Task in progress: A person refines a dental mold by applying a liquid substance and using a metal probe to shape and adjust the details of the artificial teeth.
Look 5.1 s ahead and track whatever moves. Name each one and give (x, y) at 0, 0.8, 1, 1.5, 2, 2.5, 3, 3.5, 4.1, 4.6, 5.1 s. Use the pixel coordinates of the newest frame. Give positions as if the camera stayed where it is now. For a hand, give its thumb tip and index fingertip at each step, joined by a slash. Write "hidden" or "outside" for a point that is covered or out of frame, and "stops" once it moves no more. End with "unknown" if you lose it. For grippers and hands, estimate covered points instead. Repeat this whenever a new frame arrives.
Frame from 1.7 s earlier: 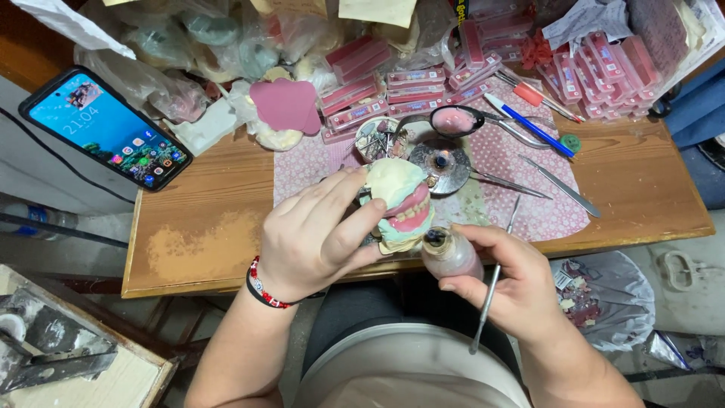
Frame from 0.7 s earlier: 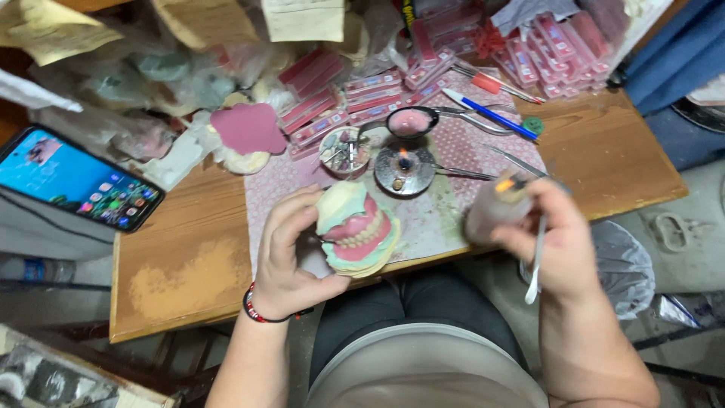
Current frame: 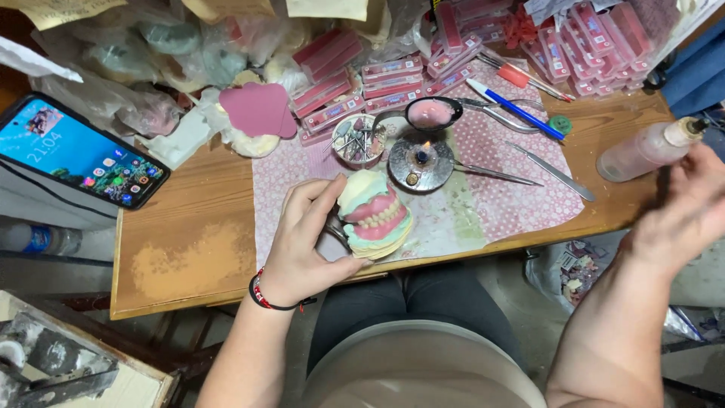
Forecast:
long metal wax probe: (528, 247) (490, 225) (485, 233) (482, 240) (482, 235) (459, 266) (467, 250) (465, 254) (443, 276) (449, 268) (454, 267)
right hand: (708, 164)/(684, 141) (433, 217)/(450, 212) (427, 220)/(445, 218) (423, 225)/(438, 224) (423, 222)/(440, 219) (398, 230)/(412, 236) (407, 229)/(422, 231) (405, 232)/(421, 232) (390, 240)/(400, 243) (393, 243)/(407, 241) (399, 236)/(414, 241)

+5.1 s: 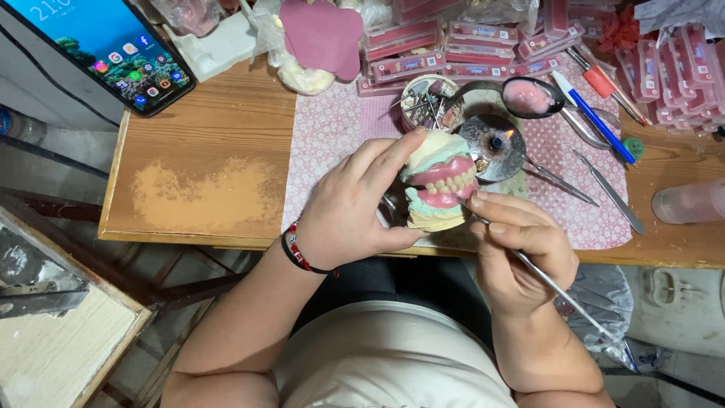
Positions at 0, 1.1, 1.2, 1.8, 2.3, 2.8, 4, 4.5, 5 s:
long metal wax probe: (540, 274) (656, 159) (664, 109) (657, 65) (571, 227) (541, 258) (528, 268) stops
left hand: (419, 232)/(419, 136) (417, 233)/(419, 137) (418, 232)/(421, 136) (419, 233)/(421, 135) (434, 227)/(413, 139) (440, 231)/(409, 139) stops
right hand: (475, 225)/(496, 234) (586, 124)/(612, 129) (597, 97)/(639, 99) (600, 60)/(598, 83) (516, 209)/(548, 204) (481, 219)/(512, 229) (462, 223)/(492, 234) stops

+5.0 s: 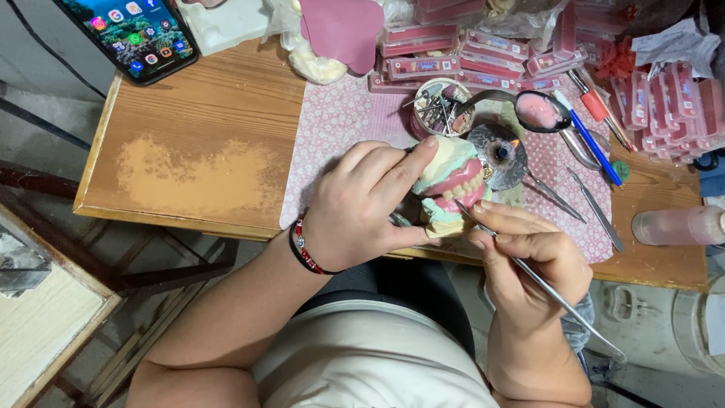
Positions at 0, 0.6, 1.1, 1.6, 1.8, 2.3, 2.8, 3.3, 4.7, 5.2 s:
denture molds on metal articulator: (450, 184) (451, 184) (461, 184) (463, 188) (463, 189) (461, 190) (467, 195) (463, 192) (438, 190) (476, 168)
plastic alcohol torch bottle: (679, 227) (679, 227) (679, 227) (679, 227) (679, 227) (679, 227) (679, 227) (679, 227) (687, 225) (622, 255)
long metal wax probe: (538, 280) (539, 286) (529, 298) (546, 278) (543, 295) (552, 282) (702, 142) (686, 94) (563, 189) (563, 189)
left hand: (450, 239)/(433, 141) (452, 235)/(432, 142) (464, 239)/(442, 150) (460, 225)/(442, 153) (462, 230)/(443, 154) (457, 238)/(443, 154) (456, 241)/(444, 151) (453, 235)/(441, 148) (380, 177)/(444, 133) (440, 156)/(489, 81)
right hand: (476, 234)/(504, 248) (468, 236)/(498, 248) (464, 239)/(486, 251) (479, 245)/(509, 252) (471, 242)/(495, 254) (474, 249)/(506, 256) (608, 120)/(663, 100) (613, 94)/(649, 93) (654, 218)/(715, 217) (584, 263)/(651, 233)

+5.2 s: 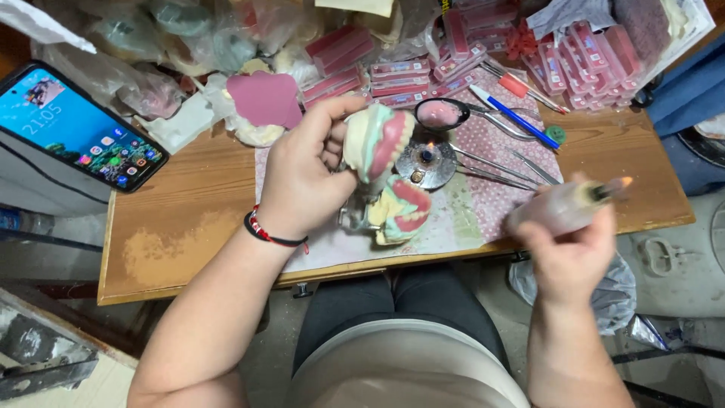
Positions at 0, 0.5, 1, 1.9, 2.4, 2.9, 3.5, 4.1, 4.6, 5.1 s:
denture molds on metal articulator: (383, 176) (367, 161) (364, 161) (360, 166) (349, 181) (336, 194) (360, 157) (361, 146) (360, 151) (358, 155)
plastic alcohol torch bottle: (560, 210) (428, 244) (431, 246) (450, 244) (454, 241) (436, 237) (428, 231) (418, 247) (416, 230) (420, 241)
left hand: (353, 176)/(364, 108) (350, 157)/(316, 91) (352, 156)/(309, 92) (351, 149)/(306, 88) (345, 152)/(301, 93) (326, 170)/(306, 123) (328, 148)/(347, 77) (352, 136)/(352, 83) (369, 145)/(356, 86) (352, 140)/(348, 82)
right hand: (523, 227)/(576, 182) (406, 277)/(435, 214) (409, 278)/(436, 217) (429, 272)/(452, 215) (432, 271)/(447, 219) (421, 273)/(430, 215) (414, 267)/(428, 203) (409, 281)/(418, 223) (404, 260)/(421, 204) (408, 274)/(421, 214)

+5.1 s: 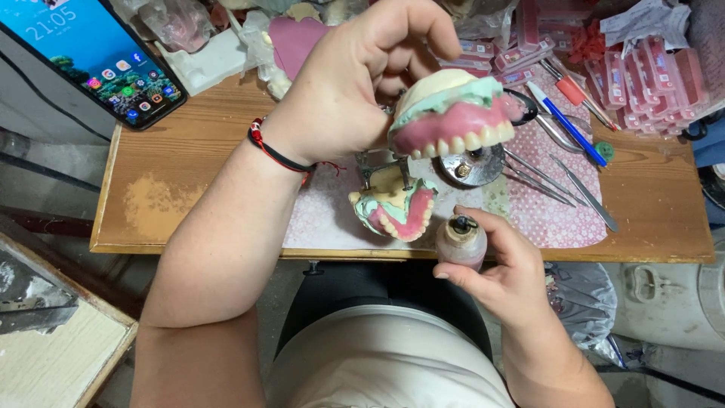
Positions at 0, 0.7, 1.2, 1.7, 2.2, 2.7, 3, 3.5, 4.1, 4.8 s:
denture molds on metal articulator: (433, 142) (436, 132) (439, 137) (438, 134) (433, 130) (430, 145) (443, 125) (454, 120) (445, 171) (455, 199)
plastic alcohol torch bottle: (461, 244) (470, 245) (461, 236) (472, 237) (471, 241) (469, 224) (490, 232) (469, 230) (508, 223) (512, 232)
left hand: (426, 123)/(450, 54) (455, 125)/(442, 41) (451, 126)/(424, 48) (452, 125)/(422, 47) (449, 133)/(424, 32) (442, 149)/(430, 52) (459, 128)/(434, 33) (450, 119)/(444, 35) (446, 202)/(452, 88) (451, 207)/(450, 138)
right hand: (438, 274)/(462, 214) (445, 275)/(474, 216) (439, 267)/(469, 211) (447, 264)/(480, 210) (447, 272)/(475, 212) (447, 255)/(473, 202) (461, 260)/(498, 205) (442, 255)/(479, 202) (476, 250)/(520, 205) (481, 263)/(524, 211)

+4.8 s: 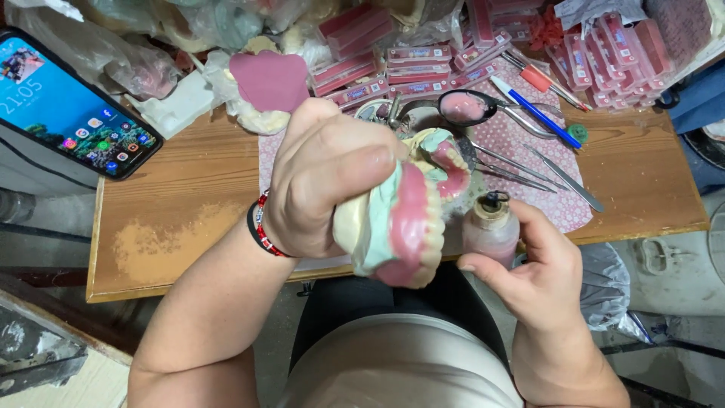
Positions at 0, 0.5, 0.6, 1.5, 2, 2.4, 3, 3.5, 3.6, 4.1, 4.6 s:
denture molds on metal articulator: (399, 215) (394, 219) (392, 219) (390, 229) (384, 206) (378, 168) (382, 153) (391, 160) (392, 162) (391, 168) (388, 150)
plastic alcohol torch bottle: (491, 229) (477, 241) (483, 239) (458, 242) (459, 252) (489, 239) (483, 235) (668, 166) (669, 165) (655, 167) (655, 167)
left hand: (399, 222)/(382, 159) (398, 238)/(372, 175) (391, 229)/(371, 173) (374, 217)/(372, 189) (371, 212)/(355, 149) (393, 191)/(332, 81) (393, 154)/(367, 72) (405, 152)/(396, 94) (403, 153)/(398, 96) (391, 161)/(398, 107) (369, 145)/(398, 93)
right hand: (464, 263)/(500, 206) (452, 273)/(480, 213) (457, 268)/(489, 212) (433, 275)/(463, 211) (432, 286)/(466, 221) (460, 268)/(497, 206) (460, 269)/(485, 205) (644, 166)/(682, 152) (646, 164)/(687, 151) (523, 181)/(523, 188) (529, 194)/(500, 189)

